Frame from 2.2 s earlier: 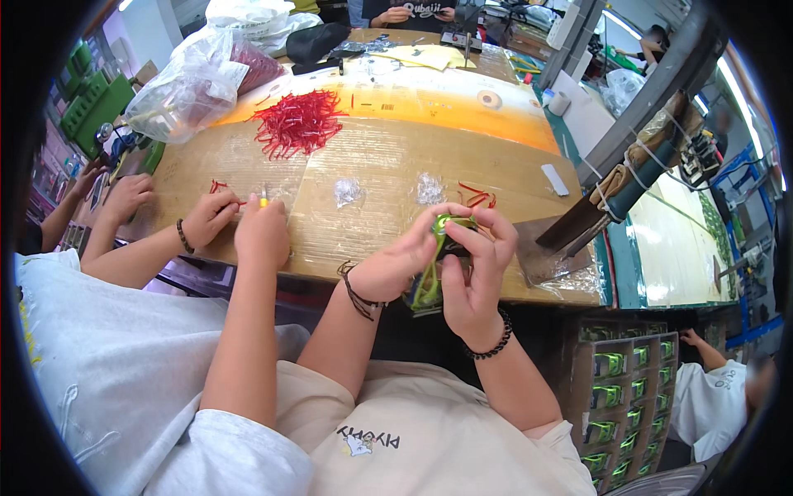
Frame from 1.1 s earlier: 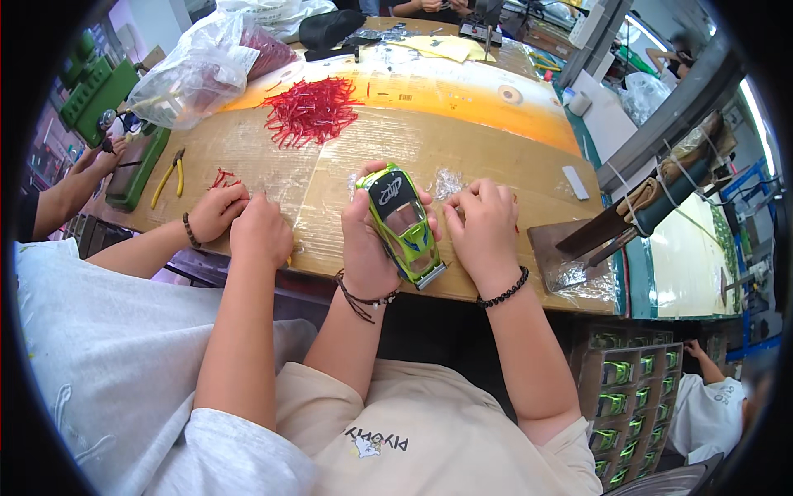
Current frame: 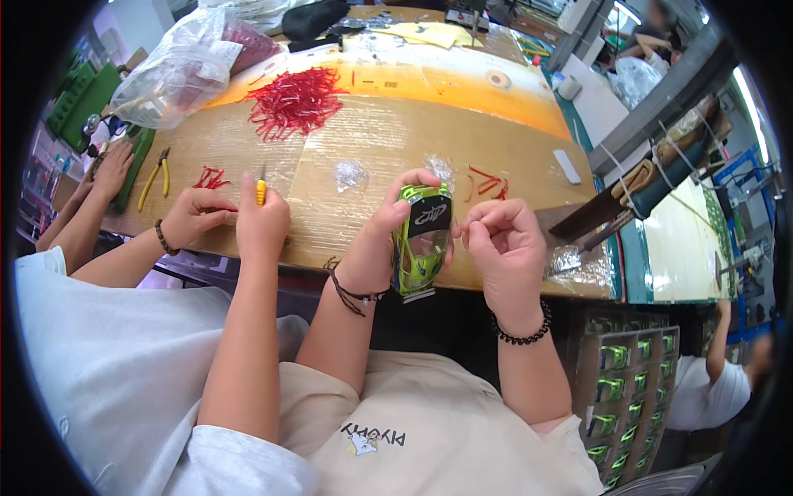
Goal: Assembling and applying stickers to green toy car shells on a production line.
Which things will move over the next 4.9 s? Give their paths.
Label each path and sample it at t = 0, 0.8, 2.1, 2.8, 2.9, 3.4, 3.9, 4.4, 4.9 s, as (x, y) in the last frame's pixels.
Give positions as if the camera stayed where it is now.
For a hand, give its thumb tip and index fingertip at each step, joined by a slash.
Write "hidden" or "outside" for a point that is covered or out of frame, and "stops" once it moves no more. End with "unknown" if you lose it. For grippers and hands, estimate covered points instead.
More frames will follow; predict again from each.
green toy car shell with black hood: (421, 239) (428, 252) (427, 250) (434, 251) (443, 250) (450, 255) (474, 266) (518, 309) (548, 319)
left hand: (395, 195)/(428, 179) (408, 214)/(447, 196) (413, 226)/(439, 202) (419, 244)/(448, 202) (423, 247)/(448, 202) (436, 265)/(464, 210) (464, 291)/(501, 219) (524, 342)/(530, 286) (531, 322)/(543, 276)
right hand: (471, 229)/(482, 220) (475, 217)/(467, 208) (431, 251)/(453, 208) (416, 273)/(422, 229) (417, 273)/(431, 231) (418, 278)/(449, 242) (445, 284)/(490, 264) (496, 352)/(551, 300) (576, 327)/(574, 290)

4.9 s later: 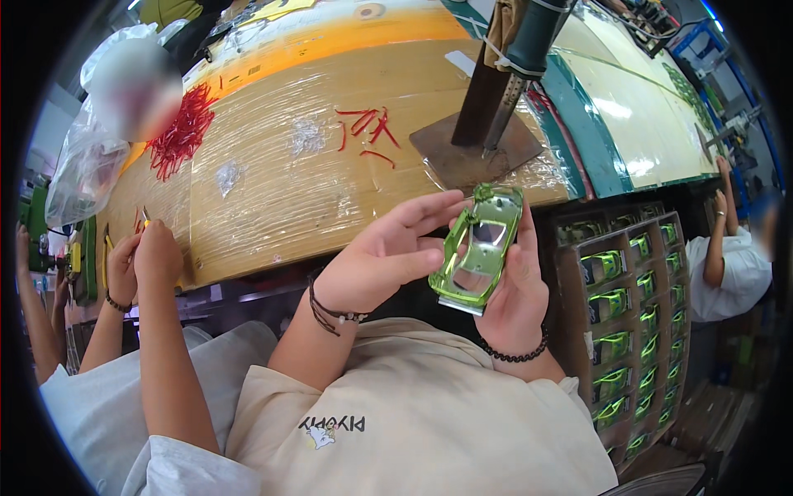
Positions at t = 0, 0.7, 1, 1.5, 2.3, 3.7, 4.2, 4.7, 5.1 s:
green toy car shell with black hood: (478, 248) (487, 219) (489, 212) (482, 208) (488, 202) (522, 277) (560, 340) (625, 336) (658, 349)
left hand: (445, 262)/(459, 198) (454, 268)/(446, 170) (455, 256)/(445, 166) (440, 236)/(438, 172) (466, 255)/(426, 168) (457, 323)/(467, 247) (208, 236)/(195, 242) (233, 159)/(235, 130) (240, 168)/(240, 146)
right hand: (516, 251)/(513, 201) (527, 205)/(507, 163) (532, 195)/(508, 159) (540, 197)/(497, 166) (538, 185)/(468, 159) (549, 274)/(529, 252) (481, 306)/(445, 264) (639, 333)/(634, 302) (682, 359)/(694, 349)

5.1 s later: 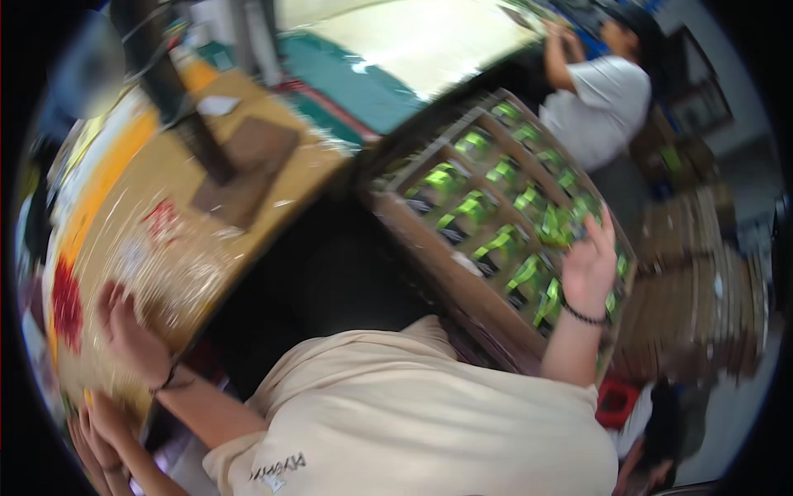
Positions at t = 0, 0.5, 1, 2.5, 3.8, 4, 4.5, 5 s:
green toy car shell with black hood: (564, 227) (623, 241) (589, 313) (569, 333) (565, 326) (565, 326) hidden hidden
green toy car shell with black hood: hidden (582, 355) (582, 355) (582, 355) (580, 352) (587, 349) (485, 359) (131, 293)
left hand: (116, 300)/(108, 282) (104, 295)/(101, 276) (94, 281)/(92, 262) (91, 273)/(95, 255) (103, 276)/(105, 257) (106, 290)/(106, 273) (132, 276)/(132, 259) (99, 311)/(110, 267)
right hand: (593, 222)/(603, 205) (618, 239)/(640, 219) (587, 337)/(587, 297) (585, 314)/(593, 304) (577, 348)/(595, 341) (587, 339)/(600, 330) (519, 370)/(486, 319) (123, 302)/(120, 279)

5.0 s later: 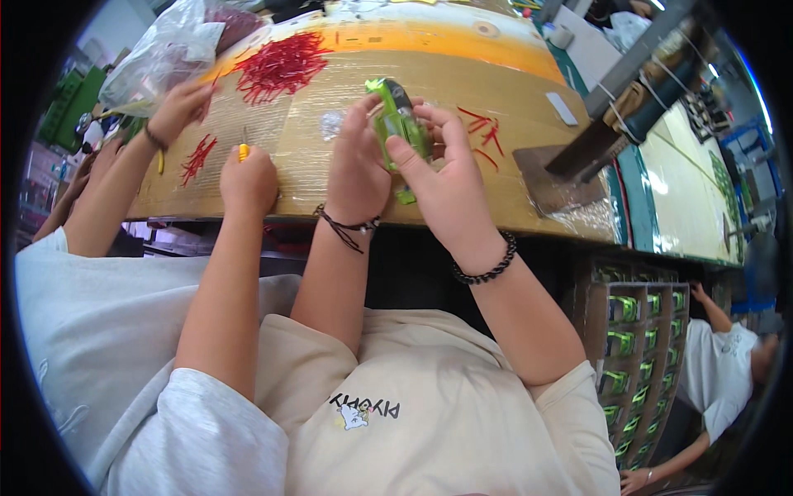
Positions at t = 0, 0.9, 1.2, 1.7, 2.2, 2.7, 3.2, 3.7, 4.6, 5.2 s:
green toy car shell with black hood: (400, 136) (326, 147) (333, 144) (364, 161) (362, 167) (363, 168) (366, 169) (366, 170) (354, 167) (330, 168)
left hand: (352, 109)/(390, 97) (275, 130)/(299, 98) (283, 121)/(326, 95) (349, 119)/(381, 101) (367, 129)/(388, 103) (375, 129)/(391, 102) (372, 132)/(388, 105) (371, 134)/(390, 106) (343, 121)/(367, 98) (276, 131)/(314, 92)
right hand: (405, 135)/(407, 117) (362, 126)/(365, 124) (365, 119)/(374, 115) (390, 97)/(385, 98) (397, 112)/(398, 108) (403, 115)/(401, 109) (400, 113)/(400, 109) (392, 122)/(396, 113) (360, 162)/(361, 122) (416, 127)/(410, 116)

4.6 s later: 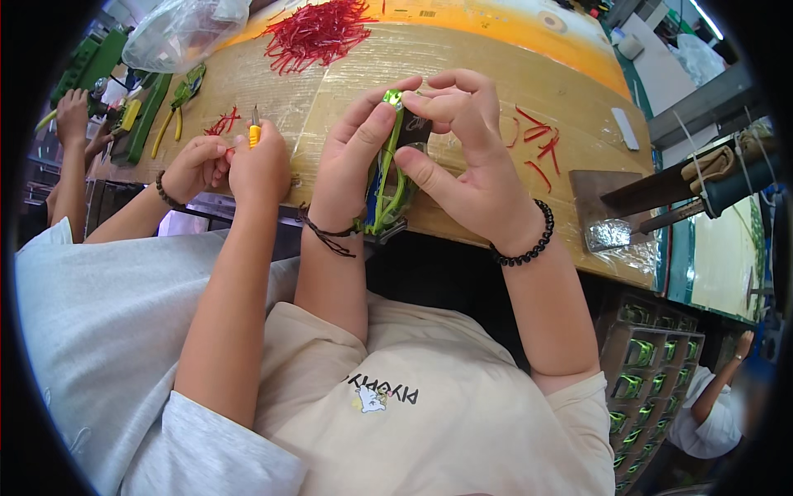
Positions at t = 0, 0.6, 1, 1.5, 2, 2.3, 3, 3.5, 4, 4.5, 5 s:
green toy car shell with black hood: (394, 165) (363, 160) (386, 167) (392, 168) (403, 179) (404, 180) (405, 180) (406, 179) (408, 182) stops
left hand: (386, 110)/(419, 84) (303, 113)/(355, 69) (333, 117)/(393, 86) (348, 113)/(400, 89) (376, 113)/(427, 101) (378, 114)/(428, 105) (380, 113)/(432, 107) (386, 114)/(435, 108) (394, 117)/(438, 114) (400, 114)/(436, 112) (411, 121)/(446, 117)
right hand: (403, 164)/(409, 116) (470, 122)/(466, 108) (468, 127)/(469, 125) (466, 121)/(470, 119) (447, 117)/(438, 118) (444, 118)/(438, 121) (441, 126)/(438, 115) (449, 121)/(441, 108) (457, 129)/(441, 110) (455, 125)/(443, 113) (459, 125)/(454, 112)

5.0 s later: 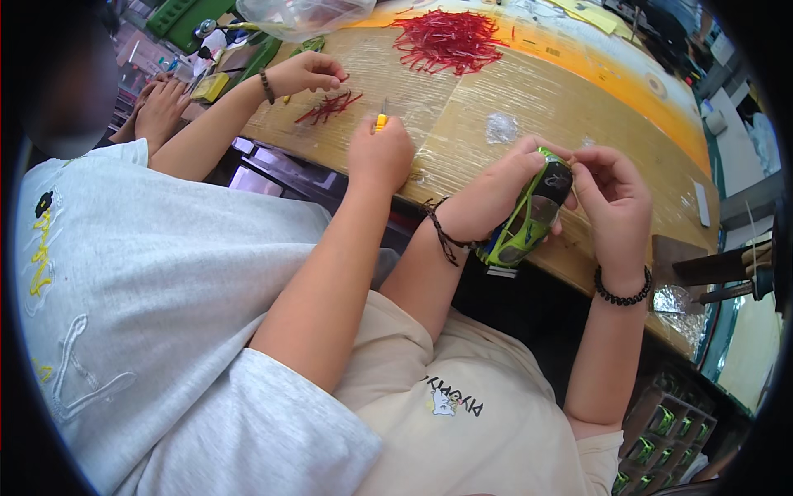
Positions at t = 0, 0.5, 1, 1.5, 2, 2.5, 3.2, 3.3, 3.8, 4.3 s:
green toy car shell with black hood: (528, 212) (523, 210) (519, 206) (526, 207) (526, 209) (535, 212) (550, 217) (551, 217) (607, 258) (618, 375)
left hand: (544, 156)/(566, 159) (527, 149)/(559, 157) (518, 141)/(552, 150) (535, 143)/(560, 155) (538, 148)/(561, 156) (539, 148)/(565, 155) (545, 158)/(570, 153) (547, 159)/(573, 151) (605, 249)/(620, 213) (613, 385)/(653, 357)
right hand: (576, 170)/(574, 157) (571, 172)/(565, 158) (566, 171)/(561, 159) (574, 171)/(569, 156) (574, 172)/(567, 158) (574, 172)/(571, 161) (587, 193)/(584, 163) (583, 199)/(588, 161) (584, 286)/(608, 241) (565, 384)/(640, 373)

